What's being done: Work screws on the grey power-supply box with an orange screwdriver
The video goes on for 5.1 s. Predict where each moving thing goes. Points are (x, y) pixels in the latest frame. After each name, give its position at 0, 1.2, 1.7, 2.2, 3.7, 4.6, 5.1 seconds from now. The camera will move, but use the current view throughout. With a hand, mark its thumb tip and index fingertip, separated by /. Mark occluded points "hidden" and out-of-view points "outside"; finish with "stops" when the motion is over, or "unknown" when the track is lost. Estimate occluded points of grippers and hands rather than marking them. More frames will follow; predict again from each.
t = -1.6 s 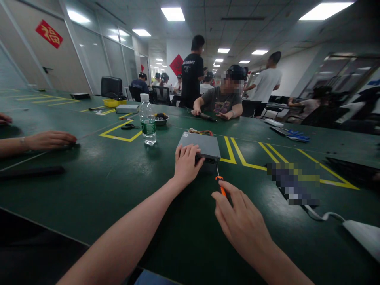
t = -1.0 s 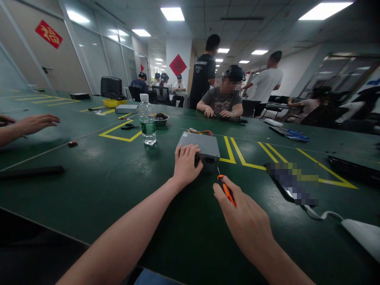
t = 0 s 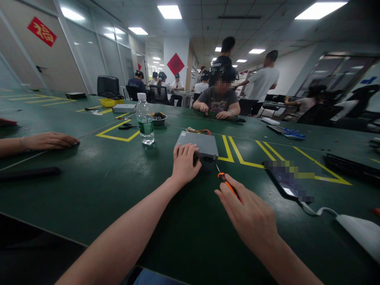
orange and black screwdriver: (224, 180) (221, 181) (223, 182) (214, 180) (208, 181) (202, 182) (204, 180)
right hand: (224, 194)/(219, 186) (222, 193)/(221, 184) (224, 190)/(224, 184) (215, 191)/(215, 184) (210, 198)/(203, 188) (198, 209)/(192, 192) (202, 206)/(198, 189)

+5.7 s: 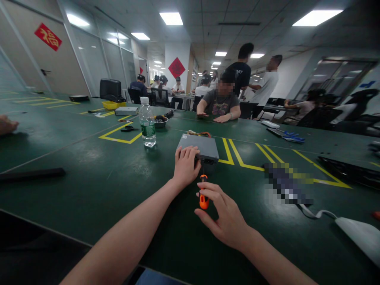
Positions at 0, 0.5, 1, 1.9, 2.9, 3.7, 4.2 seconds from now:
orange and black screwdriver: (204, 182) (204, 182) (205, 182) (207, 182) (214, 177) (210, 181) (210, 180)
right hand: (200, 209)/(198, 194) (202, 208)/(201, 196) (200, 209)/(200, 194) (206, 202)/(197, 196) (214, 193)/(210, 186) (213, 194)/(205, 189) (212, 193)/(204, 188)

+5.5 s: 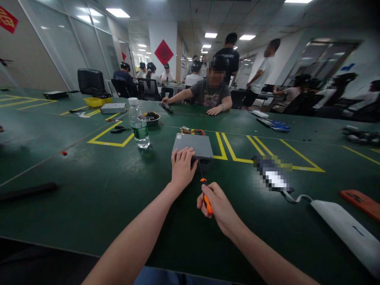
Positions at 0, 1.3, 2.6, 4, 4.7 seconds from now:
orange and black screwdriver: (204, 186) (203, 187) (203, 186) (215, 188) (213, 187)
right hand: (203, 184)/(204, 191) (204, 182)/(201, 187) (203, 183)/(202, 186) (215, 185)/(213, 187) (210, 199)/(215, 188)

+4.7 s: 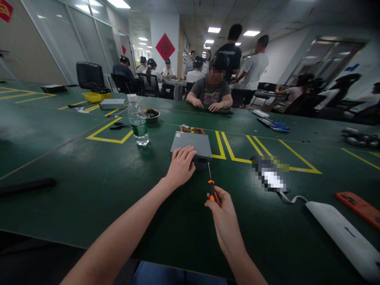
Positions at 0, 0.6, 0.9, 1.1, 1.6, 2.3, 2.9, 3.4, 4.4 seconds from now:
right hand: (208, 199)/(213, 187) (207, 208)/(199, 200) (207, 202)/(204, 196) (207, 208)/(202, 199) (215, 208)/(212, 198) (208, 217)/(205, 203) (215, 214)/(213, 202) (207, 218)/(206, 204) (205, 215)/(207, 203)

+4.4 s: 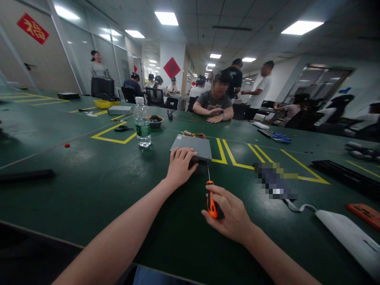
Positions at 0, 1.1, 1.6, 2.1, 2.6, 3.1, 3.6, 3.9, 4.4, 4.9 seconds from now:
orange and black screwdriver: (210, 188) (208, 188) (200, 186) (199, 183) (196, 183) (196, 183) (198, 182) stops
right hand: (205, 212)/(207, 199) (203, 213)/(200, 200) (199, 212)/(194, 197) (196, 213)/(190, 197) (193, 212)/(186, 199) (196, 211)/(189, 196) (197, 209)/(193, 194) (196, 209)/(195, 197) (195, 209)/(193, 199) (196, 208)/(192, 195)

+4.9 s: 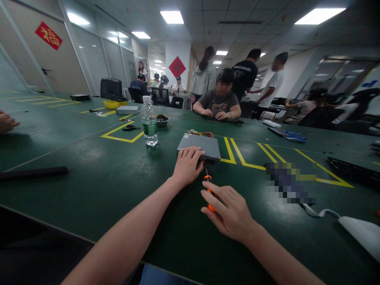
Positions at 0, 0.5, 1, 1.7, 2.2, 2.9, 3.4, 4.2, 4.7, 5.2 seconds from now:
orange and black screwdriver: (208, 182) (204, 184) (206, 183) (206, 185) (209, 184) (209, 185) (218, 181) (210, 184) (221, 180) (220, 184)
right hand: (206, 209)/(202, 195) (201, 213)/(200, 197) (204, 211)/(203, 198) (204, 214)/(200, 195) (205, 210)/(204, 194) (205, 200)/(205, 193) (219, 190)/(218, 188) (212, 197)/(207, 192) (221, 188)/(220, 185) (222, 193)/(222, 193)

